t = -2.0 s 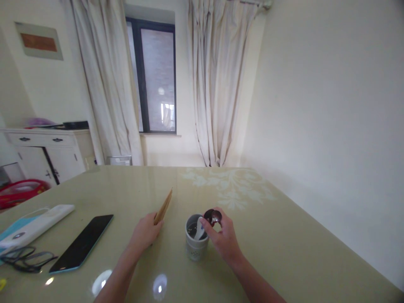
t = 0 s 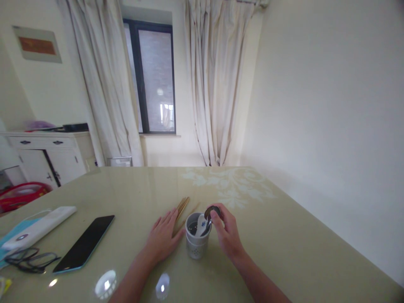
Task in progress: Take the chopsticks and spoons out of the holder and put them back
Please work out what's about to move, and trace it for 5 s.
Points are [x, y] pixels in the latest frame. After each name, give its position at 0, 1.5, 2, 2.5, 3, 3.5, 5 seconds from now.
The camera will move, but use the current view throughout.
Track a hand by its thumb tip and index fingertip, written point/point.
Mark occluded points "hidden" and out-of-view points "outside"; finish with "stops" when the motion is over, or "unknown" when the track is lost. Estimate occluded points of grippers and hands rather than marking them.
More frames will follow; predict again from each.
white ceramic spoon: [201, 226] [201, 226] [201, 226] [201, 226] [201, 226] [201, 226] [206, 233]
long thin metal spoon: hidden [219, 219] [226, 220] [210, 205] [166, 204] [172, 214] [174, 213]
larger metal spoon: [208, 220] [208, 220] [208, 220] [208, 220] [208, 220] [216, 216] [171, 212]
bunch of wooden chopsticks: [179, 212] [181, 223] stops
left hand: [182, 229]/[180, 211] [195, 222]/[199, 215] [194, 224]/[196, 214] [180, 213]/[180, 197] [155, 214]/[158, 218] [162, 220]/[162, 222] [169, 215]/[168, 214]
right hand: [212, 210]/[207, 215] [211, 209]/[210, 214] [249, 194]/[238, 193] [232, 195]/[225, 198] [212, 204]/[207, 203] [225, 198]/[223, 201] [206, 221]/[206, 221]

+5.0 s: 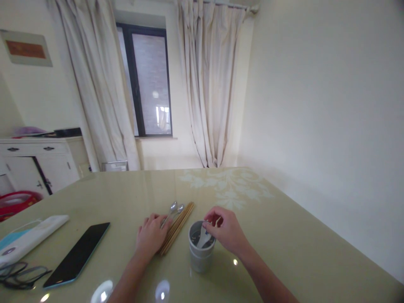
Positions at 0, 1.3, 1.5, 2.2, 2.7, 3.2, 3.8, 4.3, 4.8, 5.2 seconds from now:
grey utensil holder: [202, 249] [202, 249] [202, 249] [202, 232] [193, 222] [187, 221] [193, 224] [210, 236] [209, 243] [209, 243]
white ceramic spoon: [204, 237] [167, 211] [170, 215] stops
larger metal spoon: [169, 215] [179, 217] stops
left hand: [167, 219]/[166, 218] [159, 217]/[164, 212] [162, 217]/[167, 217] [176, 228]/[181, 216] [190, 228]/[178, 206] [190, 226]/[174, 206] [196, 233]/[187, 213] [188, 240]/[196, 230] [178, 234]/[181, 236] [180, 224]/[182, 229]
right hand: [205, 224]/[204, 223] [210, 205]/[205, 208] [217, 204]/[203, 210] [194, 242]/[204, 203] [192, 236]/[197, 208] [205, 221]/[203, 212] [215, 208]/[216, 223] [225, 204]/[208, 214] [220, 205]/[206, 214] [223, 203]/[213, 205]

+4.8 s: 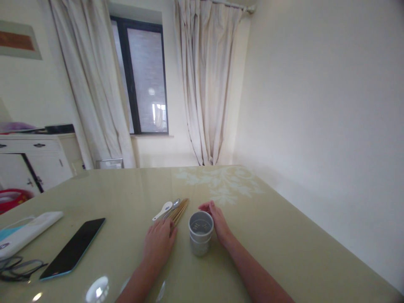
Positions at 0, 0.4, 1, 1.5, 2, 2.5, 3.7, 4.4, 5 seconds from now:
wooden chopstick: hidden [182, 212] [218, 201] [204, 208] [204, 210] [204, 210] hidden hidden hidden
wooden chopstick: hidden hidden hidden hidden [196, 210] [231, 194] hidden hidden hidden
wooden chopstick: hidden hidden hidden hidden hidden hidden [203, 211] [241, 190] [214, 202]
left hand: [173, 228]/[176, 230] [174, 219]/[176, 224] [175, 218]/[179, 215] [171, 223]/[170, 226] [185, 219]/[187, 225] [169, 221]/[171, 223] [187, 224]/[193, 223] [169, 221]/[173, 221] [170, 224]/[170, 228]
right hand: [213, 200]/[200, 210] [215, 198]/[206, 200] [234, 192]/[226, 196] [213, 195]/[209, 197] [198, 205]/[196, 209] [240, 185]/[237, 187] [202, 206]/[200, 212] [247, 184]/[245, 182] [215, 195]/[213, 194]

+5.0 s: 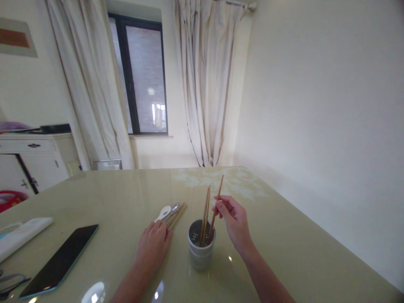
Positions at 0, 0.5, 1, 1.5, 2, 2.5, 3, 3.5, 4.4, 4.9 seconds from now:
wooden chopstick: hidden [182, 216] [181, 211] [180, 209] [202, 213] [233, 206] [216, 211] [207, 212] hidden hidden
wooden chopstick: hidden hidden hidden hidden hidden hidden hidden hidden [210, 219] [219, 209]
left hand: [169, 230]/[168, 235] [178, 220]/[177, 228] [175, 219]/[177, 220] [175, 222]/[177, 214] [181, 235]/[189, 223] [167, 220]/[171, 215] [162, 227]/[164, 229] [166, 231]/[163, 235] [179, 236]/[185, 227] [162, 228]/[164, 229]
right hand: [217, 201]/[214, 199] [210, 204]/[209, 212] [212, 202]/[207, 212] [209, 205]/[208, 212] [217, 209]/[210, 212] [245, 197]/[235, 205] [218, 201]/[209, 198] [207, 208]/[203, 213] [217, 213]/[208, 218] [220, 200]/[213, 201]

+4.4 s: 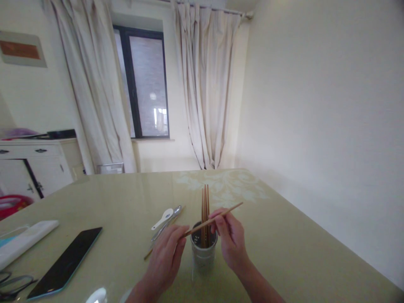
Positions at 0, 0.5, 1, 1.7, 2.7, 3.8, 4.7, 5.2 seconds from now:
long thin metal spoon: hidden hidden hidden hidden hidden hidden [167, 231] [172, 223]
larger metal spoon: [169, 220] [169, 220] [169, 220] [169, 220] [169, 220] [175, 208] [216, 217] [207, 224]
wooden chopstick: [211, 220] [220, 210] hidden hidden hidden hidden hidden hidden
wooden chopstick: [164, 232] [164, 232] [180, 213] [223, 208] [211, 215] [209, 214] hidden hidden
left hand: [182, 237]/[187, 228] [165, 230]/[166, 231] [174, 222]/[176, 224] [164, 224]/[167, 225] [161, 227]/[163, 229] [171, 218]/[173, 219] [193, 239]/[198, 226] [169, 227]/[170, 228]
right hand: [218, 214]/[210, 219] [222, 201]/[214, 203] [217, 206]/[217, 204] [239, 198]/[233, 206] [217, 205]/[214, 203] [214, 206]/[211, 200] [228, 199]/[223, 200] [220, 203]/[218, 204]

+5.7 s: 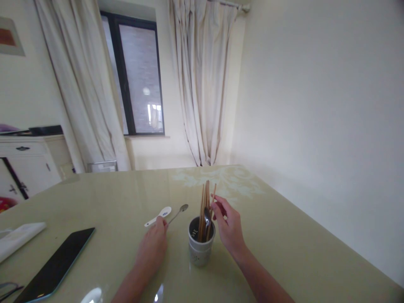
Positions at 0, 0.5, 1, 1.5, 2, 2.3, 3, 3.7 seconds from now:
white ceramic spoon: [160, 215] [160, 215] [160, 215] [162, 213] [158, 202] [202, 231] [212, 218] [199, 230]
long thin metal spoon: [173, 218] [199, 224] [209, 213] [193, 219] stops
left hand: [163, 224]/[166, 230] [186, 236]/[189, 233] [193, 242]/[195, 222] [160, 219]/[162, 211] [150, 213]/[155, 212] [181, 247]/[195, 238] [193, 239]/[186, 223] [199, 244]/[188, 218]
right hand: [213, 202]/[210, 197] [212, 216]/[206, 216] [212, 206]/[211, 206] [216, 203]/[215, 205] [219, 210]/[214, 210] [213, 231]/[203, 214] [223, 204]/[220, 200] [216, 217]/[212, 201]

